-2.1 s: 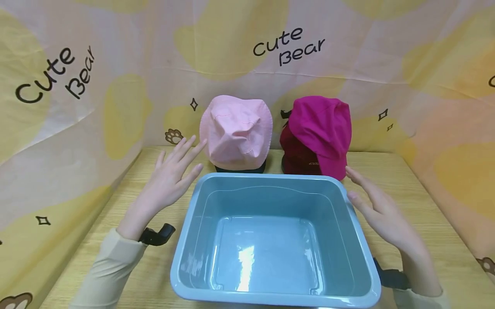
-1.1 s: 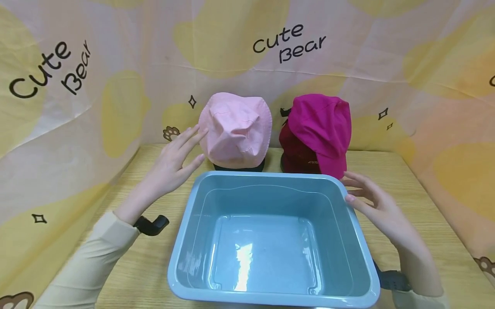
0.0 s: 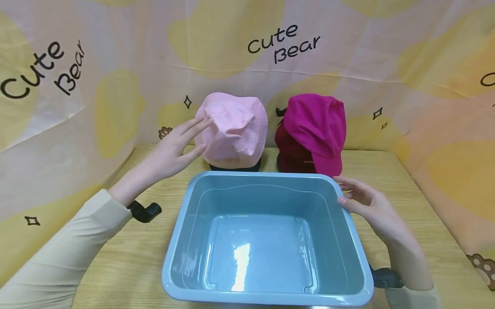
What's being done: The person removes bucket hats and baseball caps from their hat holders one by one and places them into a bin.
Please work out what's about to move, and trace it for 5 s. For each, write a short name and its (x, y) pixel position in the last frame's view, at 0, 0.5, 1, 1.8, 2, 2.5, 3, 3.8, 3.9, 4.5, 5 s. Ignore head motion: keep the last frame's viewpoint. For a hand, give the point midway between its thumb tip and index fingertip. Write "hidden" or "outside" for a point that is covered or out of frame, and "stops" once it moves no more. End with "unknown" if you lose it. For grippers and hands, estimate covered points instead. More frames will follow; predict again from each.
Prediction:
left hand: (206, 134) (211, 128) (218, 127) (227, 133) (227, 134) (225, 132) (225, 129) (224, 114) (224, 112) (225, 94) (226, 84)

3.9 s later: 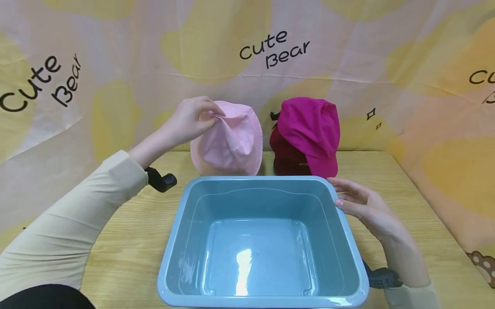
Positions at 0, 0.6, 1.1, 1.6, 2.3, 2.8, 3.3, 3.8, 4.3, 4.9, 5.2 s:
light pink bucket hat: (228, 140) (227, 139) (229, 135) (231, 130) (231, 132) (238, 142) (241, 150) (252, 165) (261, 183) (265, 204) (272, 214)
left hand: (216, 117) (217, 100) (217, 89) (217, 78) (219, 75) (225, 81) (229, 88) (242, 101) (254, 122) (262, 149) (265, 158)

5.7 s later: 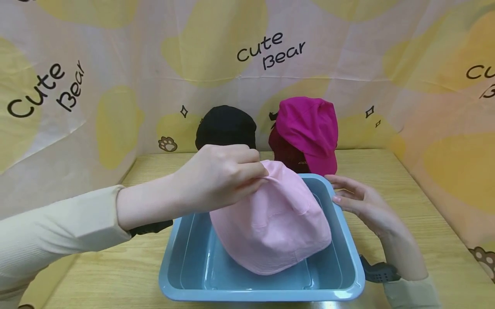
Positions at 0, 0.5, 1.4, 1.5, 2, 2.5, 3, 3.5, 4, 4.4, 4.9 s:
light pink bucket hat: (271, 220) (270, 237) (269, 248) (268, 249) (265, 249) stops
left hand: (259, 178) (254, 206) (262, 212) (263, 212) (266, 212) (265, 211) (264, 213) (264, 215) (266, 214) (263, 206) (255, 190)

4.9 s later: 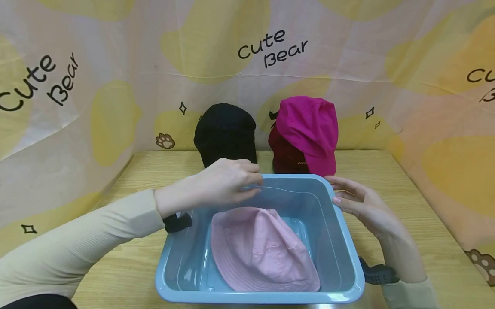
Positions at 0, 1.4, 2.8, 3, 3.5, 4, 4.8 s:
left hand: (255, 190) (228, 154) (219, 128) (220, 128) (223, 127) stops

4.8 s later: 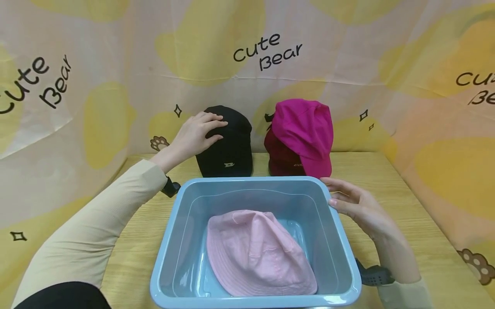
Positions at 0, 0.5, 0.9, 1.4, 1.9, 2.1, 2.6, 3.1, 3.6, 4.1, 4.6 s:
black baseball cap: (227, 142) (226, 142) (226, 142) (226, 142) (225, 141) (224, 141) (219, 139) (219, 136) (215, 135) stops
left hand: (221, 130) (222, 130) (221, 129) (219, 123) (218, 117) (216, 114) (210, 105) (208, 100) (203, 97) (196, 97) (193, 92)

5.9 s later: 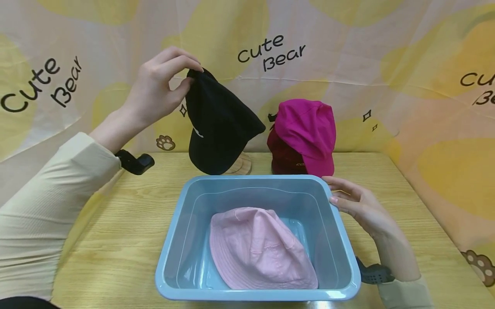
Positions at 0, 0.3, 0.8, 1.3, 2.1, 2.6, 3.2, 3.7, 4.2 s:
black baseball cap: (220, 124) (218, 124) (224, 135) (223, 153) (224, 174) (223, 191) (232, 216) (233, 226) (240, 233)
left hand: (191, 71) (189, 68) (195, 76) (198, 95) (203, 117) (208, 136) (217, 162) (223, 180) (234, 194)

